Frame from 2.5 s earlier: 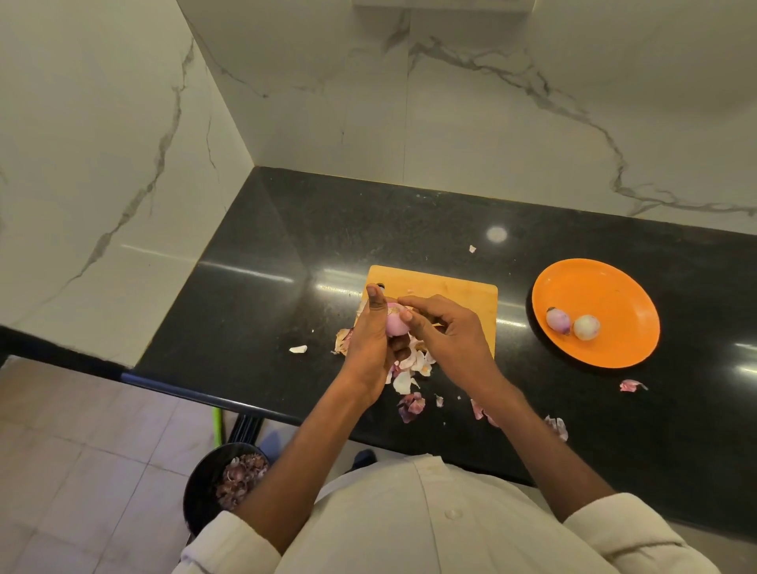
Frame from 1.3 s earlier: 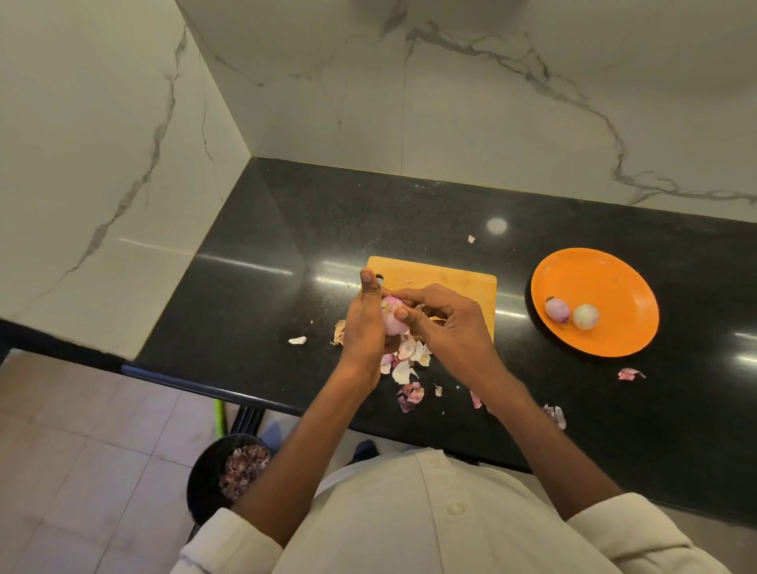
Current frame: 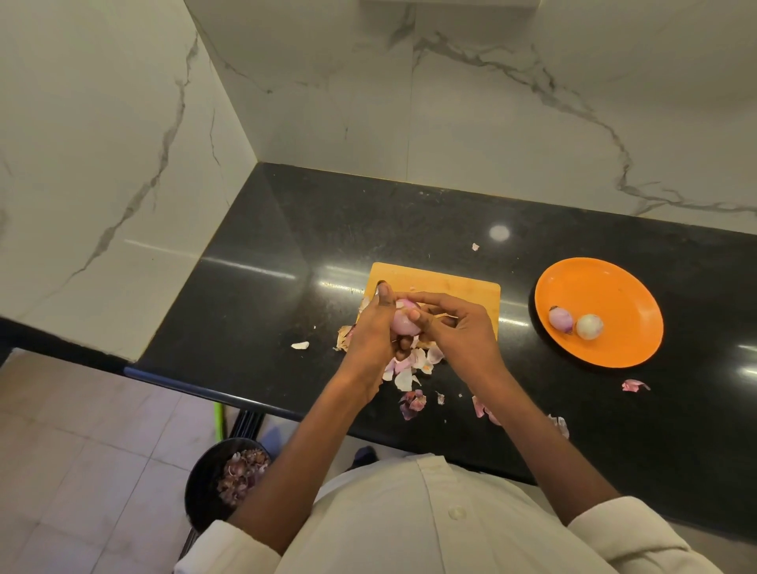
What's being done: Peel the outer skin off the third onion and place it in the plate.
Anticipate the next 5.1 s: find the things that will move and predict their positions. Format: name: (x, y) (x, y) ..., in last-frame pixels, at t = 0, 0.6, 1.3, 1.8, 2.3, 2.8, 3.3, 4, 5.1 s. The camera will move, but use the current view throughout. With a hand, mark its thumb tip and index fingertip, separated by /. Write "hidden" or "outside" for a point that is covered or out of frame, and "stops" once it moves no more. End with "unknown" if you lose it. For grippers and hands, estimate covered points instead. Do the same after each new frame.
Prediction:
pink onion: (406, 317) (415, 313) (414, 310) (415, 315) (410, 307) (414, 307) (406, 300) (413, 306) (405, 309)
left hand: (386, 284)/(418, 306) (401, 300)/(420, 299) (398, 298)/(418, 299) (406, 308)/(417, 299) (398, 300)/(410, 293) (404, 298)/(412, 292) (392, 299)/(406, 294) (394, 296)/(414, 301) (385, 286)/(407, 291)
right hand: (410, 310)/(408, 293) (425, 315)/(423, 295) (428, 312)/(424, 292) (416, 320)/(425, 303) (429, 305)/(421, 294) (431, 299)/(414, 289) (418, 297)/(409, 281) (432, 291)/(418, 286) (417, 313)/(403, 286)

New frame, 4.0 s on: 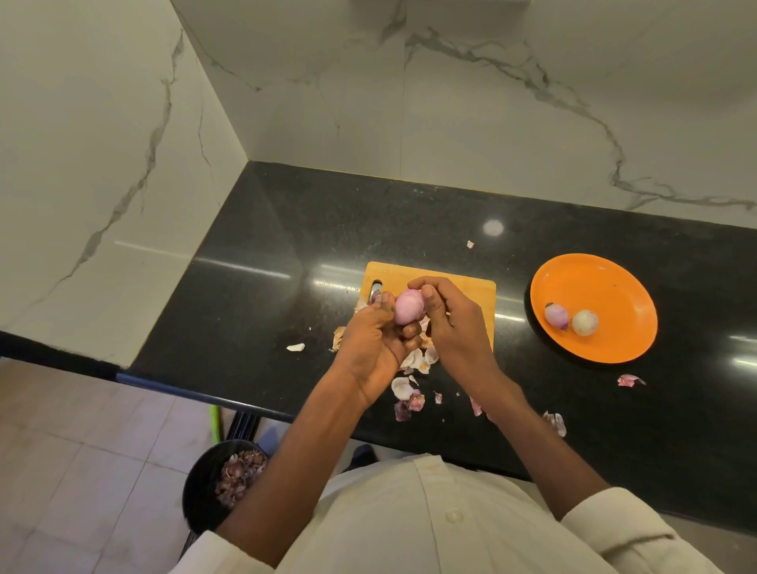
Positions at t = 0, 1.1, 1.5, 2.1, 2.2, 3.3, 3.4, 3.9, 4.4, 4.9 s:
pink onion: (409, 307) (402, 310) (412, 322) (397, 313) (396, 313) (417, 303) (416, 311) (422, 298) (426, 309) (424, 310)
left hand: (390, 297)/(411, 302) (381, 288)/(403, 292) (396, 292)/(415, 308) (379, 287)/(406, 300) (378, 289)/(405, 308) (404, 294)/(401, 287) (404, 290)/(403, 288) (400, 281)/(409, 302) (435, 332)/(424, 302) (409, 327)/(418, 308)
right hand: (429, 291)/(414, 287) (414, 314)/(399, 288) (431, 297)/(420, 295) (407, 316)/(399, 286) (405, 322)/(395, 287) (432, 295)/(416, 276) (429, 296)/(411, 278) (426, 297)/(419, 291) (447, 288)/(419, 296) (435, 286)/(419, 300)

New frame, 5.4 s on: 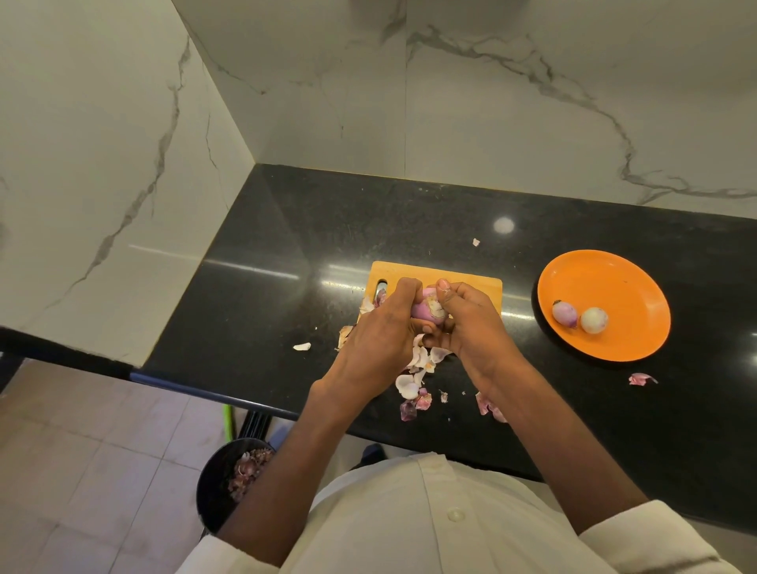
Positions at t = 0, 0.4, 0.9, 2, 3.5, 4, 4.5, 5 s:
left hand: (409, 321)/(419, 305) (433, 328)/(423, 294) (423, 311)/(423, 303) (397, 281)/(403, 287) (419, 300)/(421, 291) (429, 297)/(420, 291) (399, 283)/(404, 303) (398, 291)/(401, 287)
right hand: (439, 283)/(423, 299) (441, 281)/(429, 295) (437, 285)/(425, 300) (426, 292)/(417, 278) (443, 305)/(435, 295) (436, 304)/(424, 292) (426, 305)/(423, 286) (437, 296)/(426, 287)

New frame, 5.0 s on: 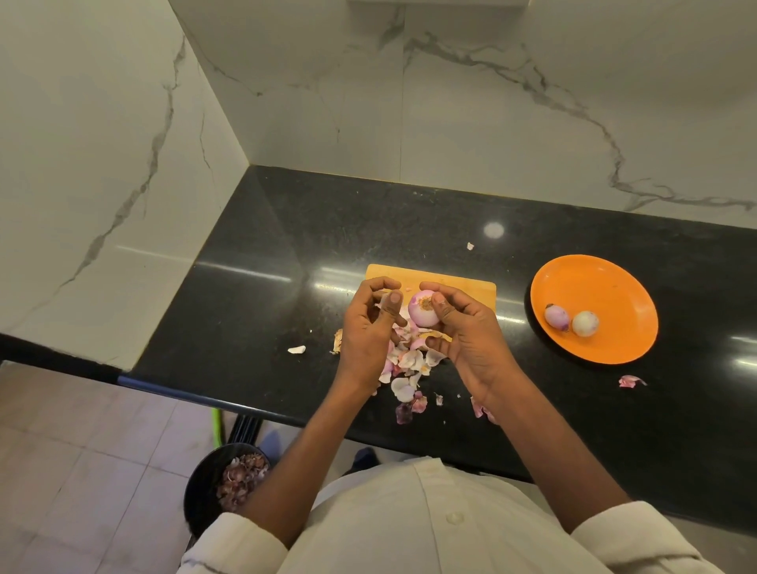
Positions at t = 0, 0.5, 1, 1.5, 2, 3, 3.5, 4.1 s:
pink onion: (425, 308) (424, 315) (427, 316) (433, 321) (430, 319) (427, 310) (420, 310) (417, 314)
left hand: (396, 294)/(399, 290) (408, 302)/(415, 303) (395, 302)/(400, 312) (428, 315)/(426, 307) (407, 305)/(411, 305) (407, 298)/(414, 303) (396, 299)/(410, 306) (401, 300)/(412, 300)
right hand: (435, 298)/(423, 289) (429, 301)/(414, 297) (437, 298)/(417, 299) (438, 293)/(414, 302) (443, 293)/(416, 302) (427, 305)/(423, 286) (411, 321)/(419, 293) (418, 322)/(432, 313)

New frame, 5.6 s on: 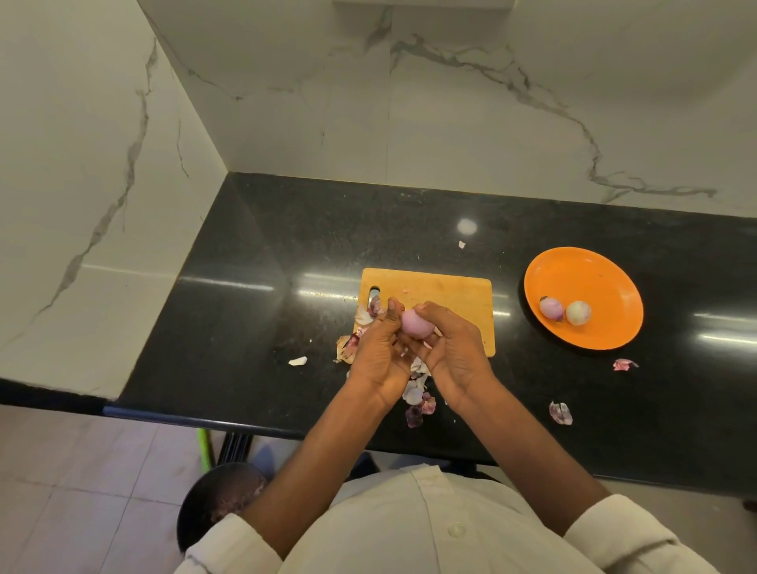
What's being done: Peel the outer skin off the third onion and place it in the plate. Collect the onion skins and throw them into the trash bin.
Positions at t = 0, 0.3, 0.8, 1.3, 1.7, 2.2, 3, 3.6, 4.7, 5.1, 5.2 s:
pink onion: (416, 323) (428, 327) (503, 319) (572, 299) (579, 294) (586, 296) stops
handful of onion skins: (351, 344) (351, 344) (351, 344) (351, 344) (351, 344) (351, 344) (351, 344) (351, 344) (386, 334) (382, 299) (366, 296)
left hand: (397, 300)/(409, 306) (411, 311)/(421, 310) (465, 321)/(471, 310) (536, 291)/(543, 308) (559, 289)/(555, 312) (525, 313)/(540, 303) (474, 358)/(476, 333) (413, 356)/(388, 309) (369, 353)/(367, 331) (358, 315)/(359, 299) (348, 311)/(348, 296)
right hand: (415, 310)/(414, 307) (443, 304)/(433, 310) (525, 302)/(516, 305) (603, 278)/(597, 279) (598, 269)/(591, 285) (610, 282)/(604, 274) (577, 377)/(597, 365) (469, 357)/(481, 335) (379, 335)/(376, 320) (371, 302)/(370, 288) (359, 299)/(356, 283)

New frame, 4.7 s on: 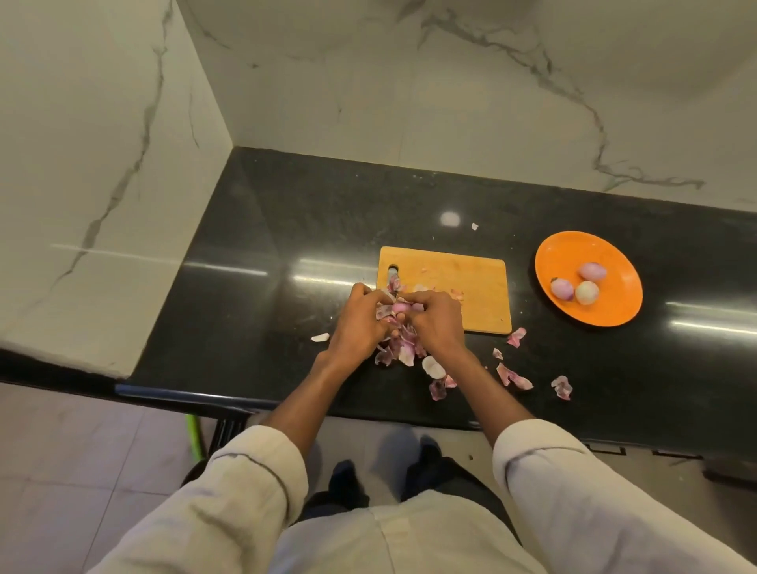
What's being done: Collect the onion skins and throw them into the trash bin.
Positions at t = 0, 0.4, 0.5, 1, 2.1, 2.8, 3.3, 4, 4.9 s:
handful of onion skins: (395, 315) (396, 279) (382, 276) (210, 373) (224, 493) (229, 481) (229, 481) (229, 481) hidden
loose pile of onion skins: (414, 357) (414, 357) (414, 357) (414, 357) (414, 357) (414, 357) (414, 357) (409, 339) (412, 352)
left hand: (392, 329)/(390, 307) (385, 290)/(387, 274) (378, 285)/(378, 270) (183, 413)/(167, 403) (151, 545)/(158, 529) (305, 364)/(305, 344) (420, 348)/(386, 319) (407, 317)/(400, 304) (394, 272)/(381, 292)
right hand: (402, 312)/(398, 297) (400, 277)/(398, 262) (390, 273)/(388, 257) (185, 407)/(170, 388) (190, 492)/(176, 499) (355, 368)/(336, 357) (520, 363)/(545, 356) (436, 324)/(443, 297) (454, 293)/(472, 272)

